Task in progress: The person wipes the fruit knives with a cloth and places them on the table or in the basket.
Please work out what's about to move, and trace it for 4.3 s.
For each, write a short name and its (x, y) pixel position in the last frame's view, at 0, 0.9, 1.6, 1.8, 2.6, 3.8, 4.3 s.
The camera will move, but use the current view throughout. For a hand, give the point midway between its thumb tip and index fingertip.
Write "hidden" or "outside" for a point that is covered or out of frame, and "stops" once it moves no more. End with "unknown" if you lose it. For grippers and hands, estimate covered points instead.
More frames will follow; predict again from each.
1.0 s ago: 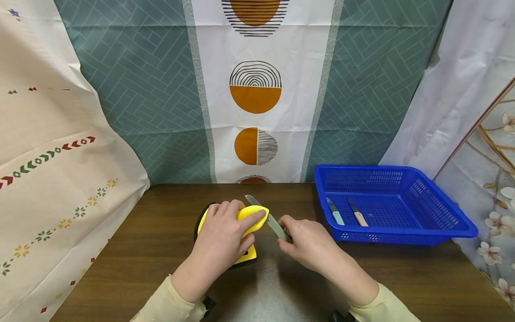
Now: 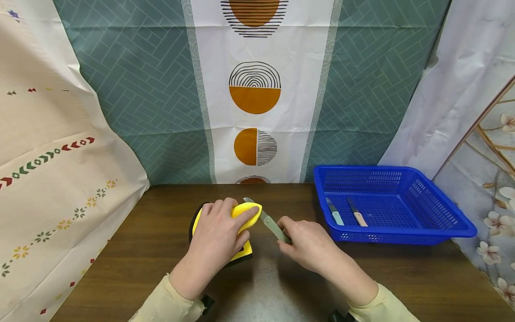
yellow handled scrub sponge: (225, 230) (212, 223) (216, 225) (223, 227) (233, 236) (221, 228) (214, 225)
left hand: (248, 219) (233, 209) (238, 211) (245, 216) (255, 226) (243, 215) (236, 211)

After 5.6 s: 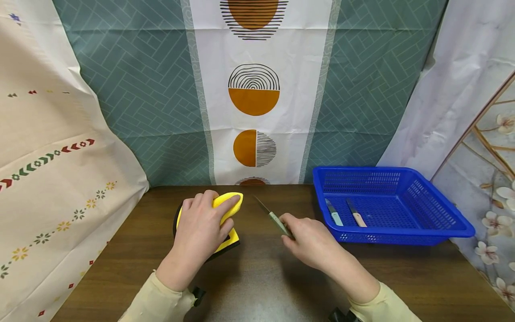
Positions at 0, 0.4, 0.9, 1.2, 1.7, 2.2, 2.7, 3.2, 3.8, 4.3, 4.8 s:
yellow handled scrub sponge: (209, 223) (210, 223) (210, 223) (211, 223) (212, 223) (215, 225) (224, 229) (233, 235) (233, 236) (227, 232) (218, 228)
left hand: (229, 208) (231, 208) (232, 208) (232, 208) (233, 209) (238, 211) (247, 218) (255, 225) (255, 226) (250, 220) (240, 214)
right hand: (280, 233) (280, 227) (277, 224) (277, 221) (277, 228) stops

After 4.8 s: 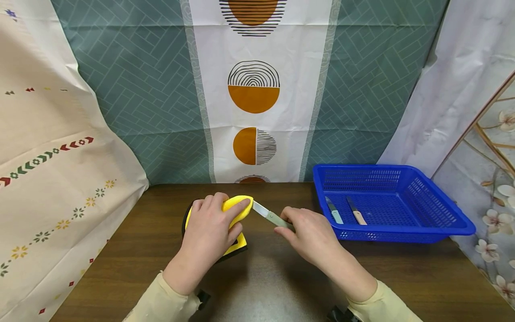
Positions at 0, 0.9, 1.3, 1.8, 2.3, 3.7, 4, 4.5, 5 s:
yellow handled scrub sponge: (218, 226) (209, 221) (223, 227) (232, 233) (233, 234) (217, 225) (212, 223) (210, 220) (225, 229)
left hand: (240, 212) (231, 206) (244, 214) (254, 222) (255, 223) (238, 211) (233, 208) (232, 205) (247, 216)

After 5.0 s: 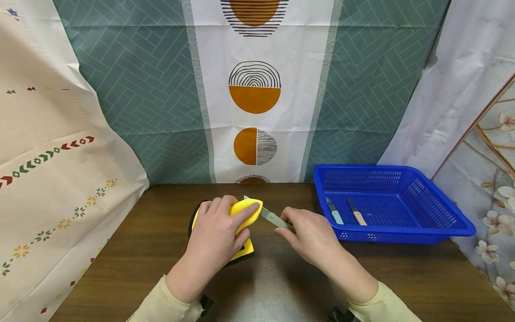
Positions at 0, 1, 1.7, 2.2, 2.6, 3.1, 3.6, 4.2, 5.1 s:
yellow handled scrub sponge: (226, 229) (232, 234) (222, 228) (212, 224) (207, 221) (214, 224) (216, 228) stops
green-handled fruit knife: (272, 217) (272, 218) (271, 218) (271, 217) (272, 217) (287, 206) (315, 199) (359, 192) (391, 205)
left hand: (248, 216) (254, 223) (244, 215) (233, 208) (228, 205) (233, 207) (233, 212) (228, 215) (231, 219)
right hand: (277, 230) (276, 230) (276, 230) (277, 230) (278, 229) (290, 220) (318, 214) (361, 208) (393, 214)

